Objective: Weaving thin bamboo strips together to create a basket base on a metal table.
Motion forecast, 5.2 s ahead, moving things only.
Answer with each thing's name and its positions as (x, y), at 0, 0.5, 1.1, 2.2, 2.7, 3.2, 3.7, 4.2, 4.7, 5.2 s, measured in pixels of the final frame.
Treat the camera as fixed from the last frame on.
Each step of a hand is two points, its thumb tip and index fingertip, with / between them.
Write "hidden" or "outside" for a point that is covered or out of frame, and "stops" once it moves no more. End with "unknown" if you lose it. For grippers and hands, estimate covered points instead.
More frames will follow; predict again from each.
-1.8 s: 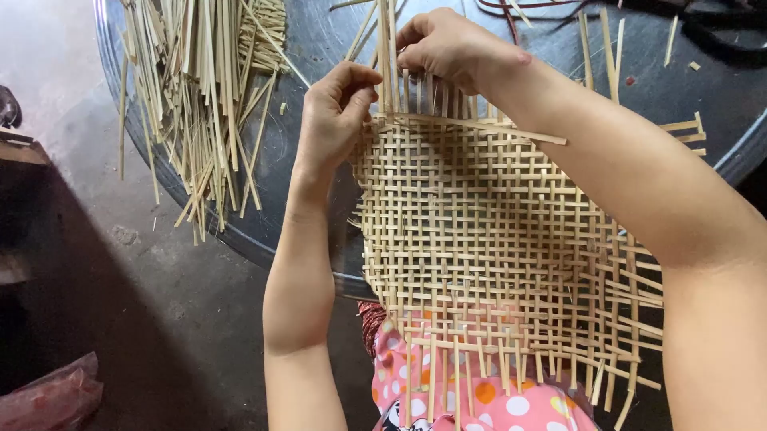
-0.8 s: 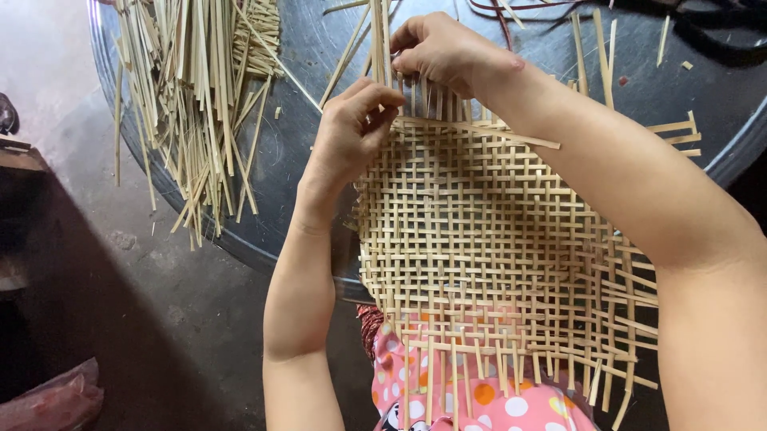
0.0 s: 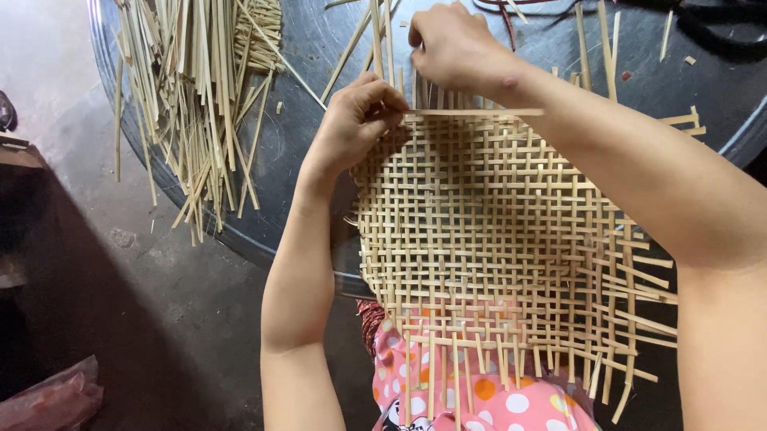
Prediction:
thin bamboo strip: (470, 113) (466, 100) (458, 86) (446, 92) (515, 80) (517, 100) (437, 110) (442, 104) (459, 90) (478, 73)
left hand: (399, 117)/(406, 112) (397, 110)/(406, 105) (402, 110)/(404, 103) (404, 97)/(407, 95) (389, 102)/(393, 91) (406, 145)/(406, 109) (410, 143)/(403, 119) (418, 125)/(418, 107) (430, 111)/(433, 97) (434, 106)/(431, 104)
right hand: (417, 51)/(416, 49) (417, 63)/(412, 53) (414, 54)/(401, 45) (417, 92)/(427, 87) (435, 107)/(424, 92) (435, 110)/(426, 103) (446, 108)/(441, 89) (485, 91)/(476, 97) (445, 98)/(451, 99) (494, 35)/(482, 41)

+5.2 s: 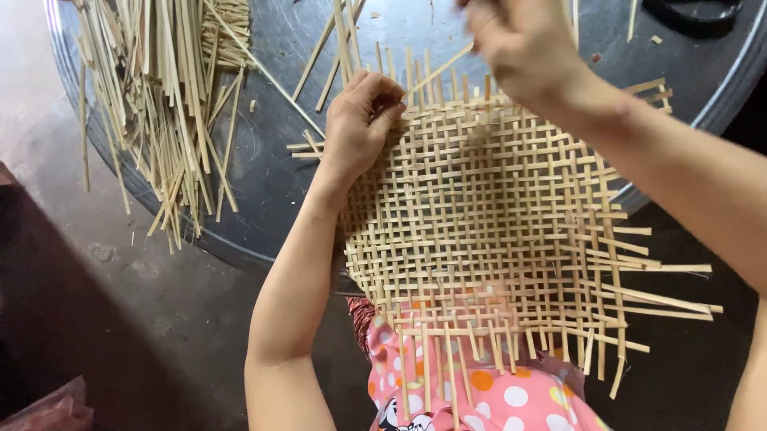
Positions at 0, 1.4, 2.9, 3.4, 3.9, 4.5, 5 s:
thin bamboo strip: (443, 67) (441, 96) (431, 28) (505, 65) (517, 95) hidden hidden
left hand: (403, 104)/(400, 102) (406, 108)/(401, 102) (406, 98)/(398, 98) (403, 102)/(406, 98) (406, 106)/(405, 100) (415, 113)/(421, 93) (430, 105)/(433, 104)
right hand: (455, 27)/(443, 34) (412, 97)/(420, 98) (410, 100)/(409, 95) (415, 104)/(421, 116) (428, 100)/(431, 101) (463, 96)/(447, 88) (486, 101)/(466, 88)

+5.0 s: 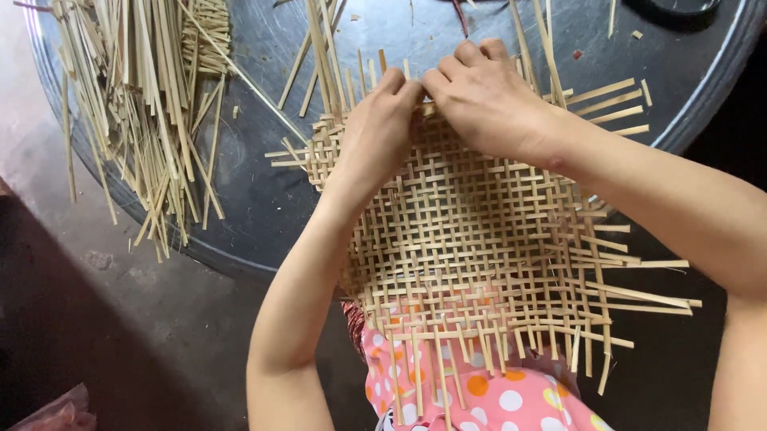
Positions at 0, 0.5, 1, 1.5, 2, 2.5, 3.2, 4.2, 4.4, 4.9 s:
thin bamboo strip: hidden (413, 88) (417, 75) (413, 42) (475, 44) hidden hidden hidden hidden hidden
left hand: (409, 109)/(412, 108) (402, 108)/(396, 106) (405, 102)/(400, 100) (404, 91)/(398, 93) (402, 108)/(409, 103) (419, 118)/(403, 102) (426, 123)/(407, 107) (403, 126)/(401, 115) (407, 124)/(406, 107) (428, 95)/(427, 104)
right hand: (465, 103)/(444, 91) (431, 55)/(433, 13) (406, 73)/(402, 60) (409, 92)/(411, 94) (431, 84)/(434, 92) (433, 95)/(431, 95) (427, 101)/(430, 98) (428, 104)/(429, 100) (447, 96)/(436, 90) (481, 86)/(465, 83)

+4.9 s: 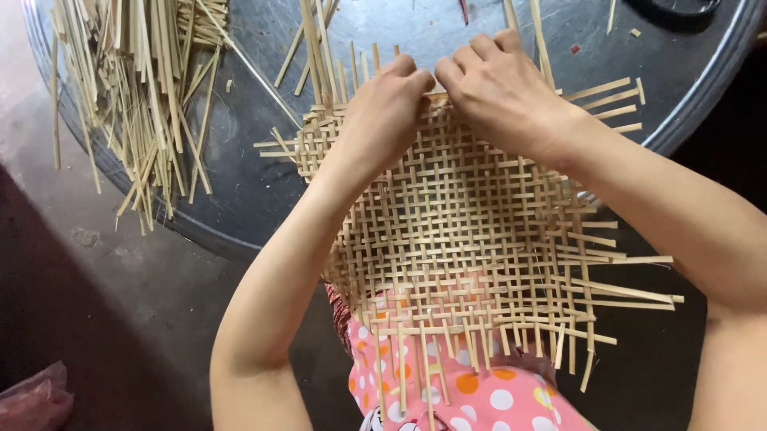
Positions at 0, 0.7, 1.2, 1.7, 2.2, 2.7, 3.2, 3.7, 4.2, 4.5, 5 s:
woven bamboo lattice basket base: (446, 215) (455, 213) (458, 212) (457, 215) (459, 215) (459, 216) (460, 214) (467, 213) (463, 215) (459, 214) (455, 215)
thin bamboo strip: hidden (435, 76) (441, 60) (442, 47) (445, 74) (447, 90) (455, 92) (463, 94) (452, 85) (453, 87) (455, 90)
left hand: (421, 91)/(419, 100) (421, 93)/(416, 90) (422, 87)/(417, 86) (421, 84)/(416, 85) (408, 102)/(420, 95) (427, 84)/(427, 79) (426, 90)/(427, 62) (438, 98)/(443, 92) (444, 91)/(442, 89) (444, 83)/(438, 86) (430, 89)/(442, 92)
right hand: (474, 85)/(458, 81) (438, 80)/(447, 4) (434, 74)/(430, 77) (435, 89)/(428, 88) (471, 68)/(468, 58) (481, 80)/(464, 78) (468, 98)/(451, 86) (460, 57)/(452, 61) (450, 87)/(450, 80) (445, 93)/(448, 84) (453, 96)/(454, 97)

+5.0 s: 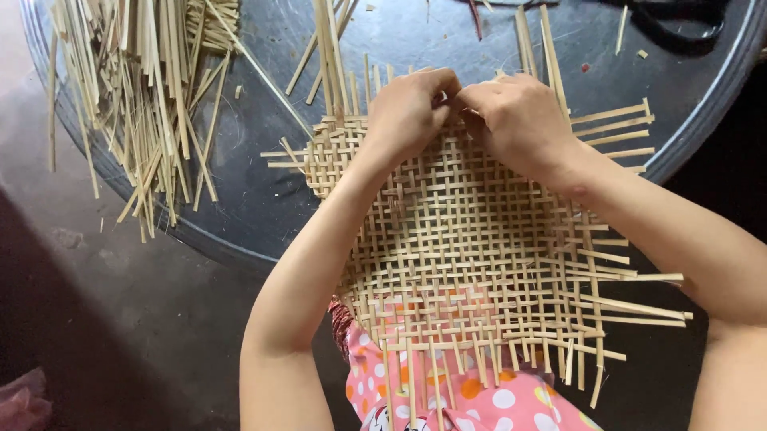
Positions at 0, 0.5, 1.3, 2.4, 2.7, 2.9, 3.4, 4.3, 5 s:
thin bamboo strip: (468, 105) (470, 109) (477, 99) (489, 83) (490, 94) (488, 98) (476, 102) (479, 105) (480, 111)
left hand: (443, 103)/(455, 106) (459, 107)/(459, 111) (448, 109)/(459, 107) (463, 106)/(467, 104) (455, 112)/(467, 106) (470, 107)/(466, 106) (469, 106)/(465, 102) (470, 106)/(465, 104) (480, 133)/(473, 116)
right hand: (466, 111)/(467, 112) (480, 112)/(470, 101) (494, 101)/(484, 95) (486, 102)/(485, 109) (485, 102)/(482, 106) (484, 106)/(482, 106) (497, 97)/(487, 105) (489, 110)/(488, 110) (497, 111)/(487, 111)

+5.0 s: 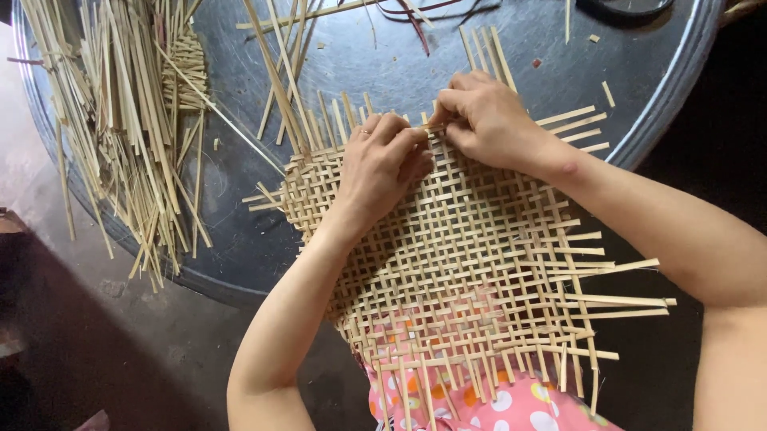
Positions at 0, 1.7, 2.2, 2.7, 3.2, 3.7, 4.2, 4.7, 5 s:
woven bamboo lattice basket base: (441, 247) (438, 250) (438, 250) (441, 209) (450, 232) (452, 236) (453, 240) (456, 234) (473, 234)
left hand: (432, 151)/(422, 136) (329, 174)/(327, 149) (254, 275)/(256, 244) (298, 233)/(284, 209) (316, 228)/(307, 219) (323, 235)/(314, 224) (339, 235)/(338, 227) (343, 229)/(343, 221) (330, 204)/(331, 203)
right hand: (450, 125)/(441, 126) (471, 121)/(449, 101) unknown

